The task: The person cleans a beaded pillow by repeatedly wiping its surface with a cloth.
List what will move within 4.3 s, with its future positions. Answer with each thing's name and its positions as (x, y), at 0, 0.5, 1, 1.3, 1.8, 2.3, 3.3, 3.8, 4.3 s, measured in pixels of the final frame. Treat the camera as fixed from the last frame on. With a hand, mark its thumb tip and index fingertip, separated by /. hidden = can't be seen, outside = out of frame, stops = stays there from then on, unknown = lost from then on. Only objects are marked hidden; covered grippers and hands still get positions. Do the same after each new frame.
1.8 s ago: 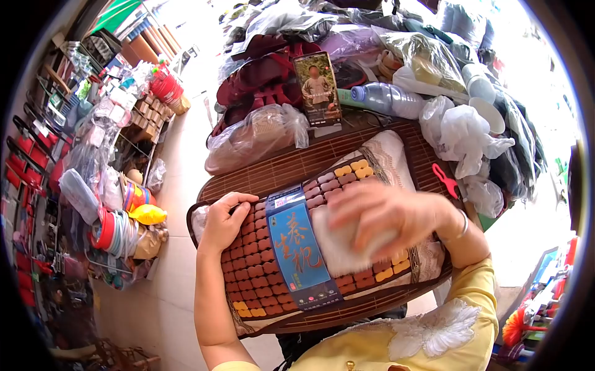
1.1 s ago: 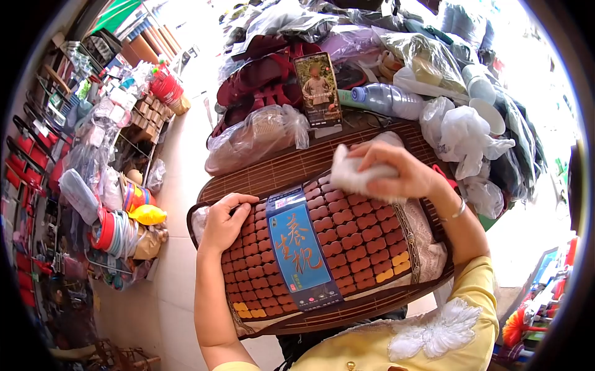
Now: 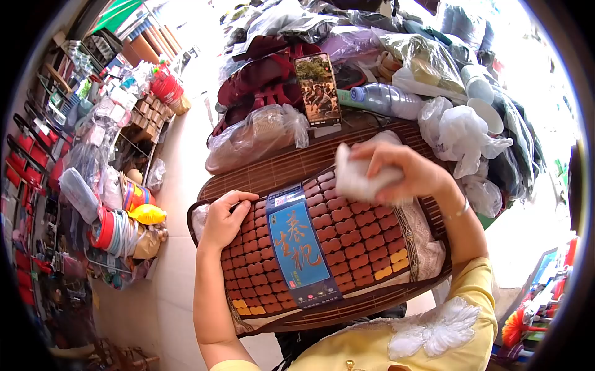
white cleaning cloth: (366, 174) (357, 205) (352, 235) (356, 206) (360, 176) (364, 169) (362, 178) (355, 208) (338, 258)
right hand: (377, 212)/(373, 190) (375, 231)/(372, 214) (376, 254)/(374, 243) (373, 230)/(372, 216) (366, 201)/(355, 182) (367, 194)/(355, 179) (369, 201)/(359, 190) (371, 233)/(355, 221) (364, 276)/(353, 267)

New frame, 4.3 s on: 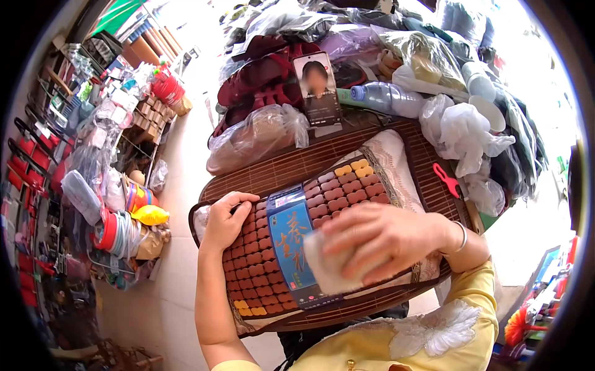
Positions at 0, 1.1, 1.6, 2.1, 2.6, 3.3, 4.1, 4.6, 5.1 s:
white cleaning cloth: (338, 260) (378, 281) (377, 284) (393, 257) (368, 209) (349, 196) (387, 250) (347, 203) (321, 194)
left hand: (247, 204)/(253, 199) (378, 301)/(399, 286) (386, 300)/(409, 283) (385, 277)/(413, 256) (355, 227)/(378, 199) (339, 210)/(350, 183) (376, 276)/(403, 247) (344, 226)/(350, 192) (328, 208)/(329, 176)
right hand: (364, 277)/(354, 269) (371, 160)/(360, 154) (375, 150)/(364, 149) stops

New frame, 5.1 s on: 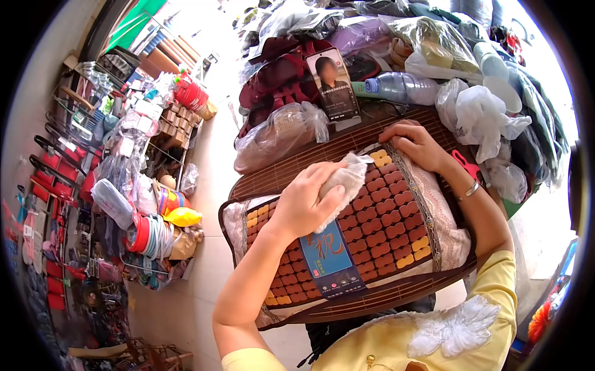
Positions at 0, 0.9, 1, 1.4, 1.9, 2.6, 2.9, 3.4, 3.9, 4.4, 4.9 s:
white cleaning cloth: (340, 185) (385, 259) (383, 265) (358, 230) (313, 196) (332, 213) (351, 275) (350, 286) (346, 272) (295, 300) (373, 281)
left hand: (347, 199)/(348, 168) (371, 281)/(391, 253) (370, 285)/(391, 260) (341, 253)/(363, 227) (326, 214)/(321, 180) (338, 238)/(338, 202) (358, 292)/(376, 277) (365, 299)/(383, 291) (351, 292)/(359, 276) (313, 307)/(311, 300) (392, 294)/(407, 275)

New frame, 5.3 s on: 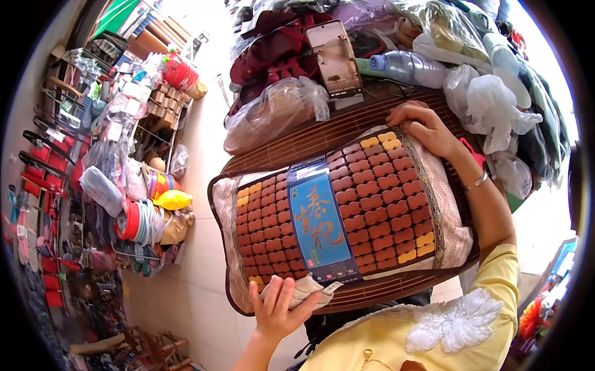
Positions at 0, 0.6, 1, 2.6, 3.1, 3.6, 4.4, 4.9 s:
white cleaning cloth: (299, 291) (303, 292) (321, 285) (260, 279) (334, 245) (299, 242) (289, 235) (240, 240)
left hand: (319, 302)/(322, 289) (319, 300)/(325, 294) (336, 291)/(346, 286) (260, 285)/(243, 264) (347, 267)/(333, 236) (317, 253)/(309, 225) (296, 244)/(295, 214) (231, 240)/(229, 216)

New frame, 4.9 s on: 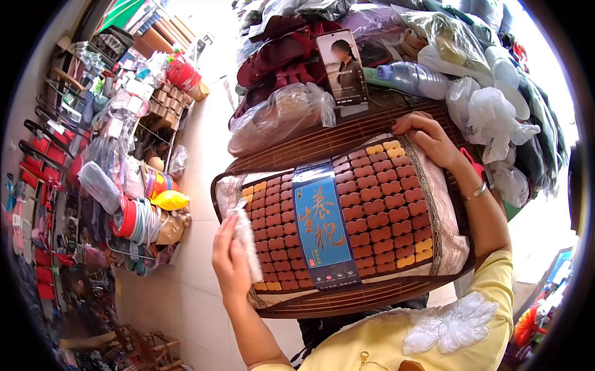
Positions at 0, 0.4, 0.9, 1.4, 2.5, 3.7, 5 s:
white cleaning cloth: (244, 241) (349, 219) (244, 230) (335, 209) (246, 202) (312, 173) (289, 221)
left hand: (234, 241)/(233, 217) (364, 246)/(368, 212) (237, 228)/(237, 206) (340, 222)/(346, 186) (246, 189)/(251, 173) (327, 157)/(321, 154) (289, 227)/(286, 193)

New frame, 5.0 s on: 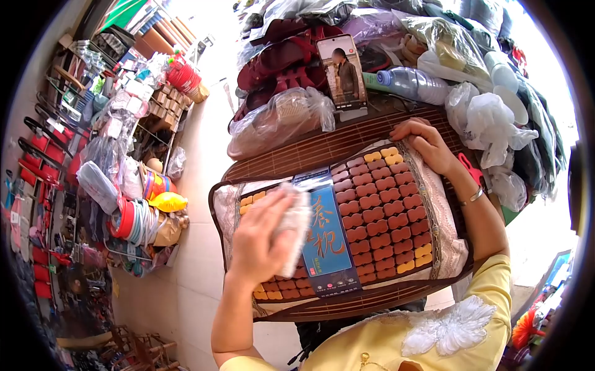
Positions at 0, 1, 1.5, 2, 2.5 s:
white cleaning cloth: (288, 224) (259, 265) (340, 264) (286, 262) (247, 267)
left hand: (288, 231)/(286, 197) (262, 276)/(247, 248) (348, 287)/(340, 255) (285, 272)/(274, 239) (249, 271)/(227, 244)

